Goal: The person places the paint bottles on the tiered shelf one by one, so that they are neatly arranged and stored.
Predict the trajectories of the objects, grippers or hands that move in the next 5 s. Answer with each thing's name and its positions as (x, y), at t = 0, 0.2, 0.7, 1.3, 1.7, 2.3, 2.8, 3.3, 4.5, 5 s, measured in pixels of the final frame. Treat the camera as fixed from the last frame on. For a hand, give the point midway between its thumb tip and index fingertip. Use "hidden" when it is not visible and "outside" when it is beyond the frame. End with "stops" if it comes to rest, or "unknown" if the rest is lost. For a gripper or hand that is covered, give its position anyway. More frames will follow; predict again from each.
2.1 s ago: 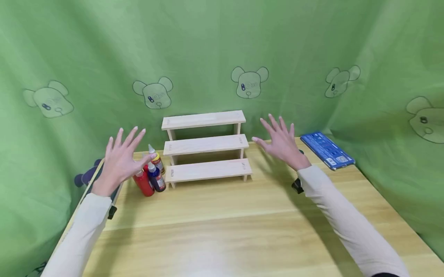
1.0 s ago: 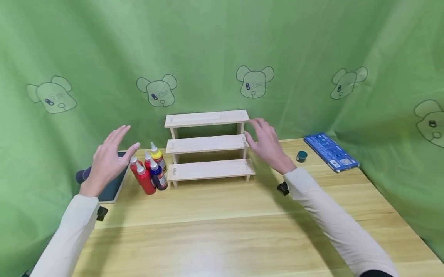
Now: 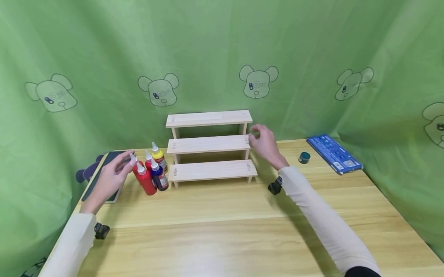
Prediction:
red paint bottle: (137, 168) (137, 168) (137, 168) (136, 167) (136, 168) (131, 162) (121, 140) (140, 119) (184, 106) (188, 105)
left hand: (146, 156) (147, 159) (148, 164) (149, 164) (149, 164) (142, 157) (131, 135) (151, 113) (195, 100) (199, 99)

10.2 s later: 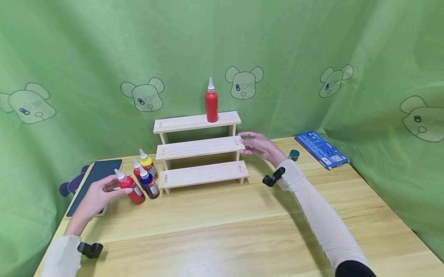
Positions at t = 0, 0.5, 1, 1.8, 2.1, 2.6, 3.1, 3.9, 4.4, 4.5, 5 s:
red paint bottle: (131, 189) (112, 161) (120, 128) (149, 107) (167, 107) (181, 107) (188, 106) (194, 106) stops
left hand: (141, 181) (123, 154) (131, 121) (162, 99) (179, 98) (193, 97) (201, 96) (207, 97) (205, 98) (202, 98) (177, 113)

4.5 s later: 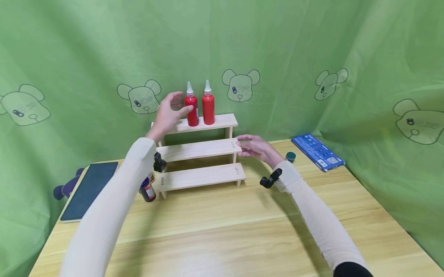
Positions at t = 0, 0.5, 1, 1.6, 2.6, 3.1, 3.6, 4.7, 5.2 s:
red paint bottle: (133, 177) (133, 177) (133, 177) (133, 177) (134, 176) (130, 176) (120, 160) (145, 113) (168, 109)
left hand: (199, 101) (174, 115) (150, 134) (144, 153) (147, 174) (143, 170) (132, 154) (157, 106) (179, 101)

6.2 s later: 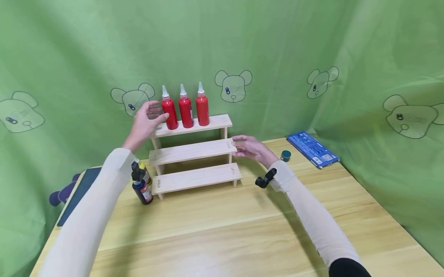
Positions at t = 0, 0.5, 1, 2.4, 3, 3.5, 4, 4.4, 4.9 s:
blue paint bottle: (143, 192) (143, 192) (143, 192) (141, 190) (139, 181) (150, 160) (175, 139) (191, 132) (207, 135)
left hand: (175, 109) (154, 119) (146, 146) (153, 184) (152, 175) (161, 153) (187, 132) (202, 125) (218, 128)

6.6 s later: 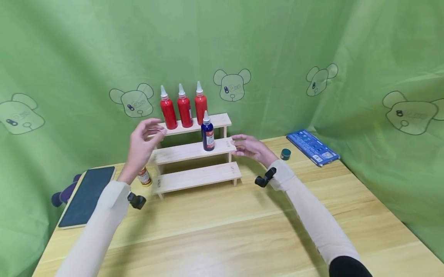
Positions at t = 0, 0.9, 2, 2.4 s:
yellow paint bottle: (144, 177) (144, 177) (141, 172) (138, 168)
left hand: (173, 125) (141, 149) (153, 166) (149, 160)

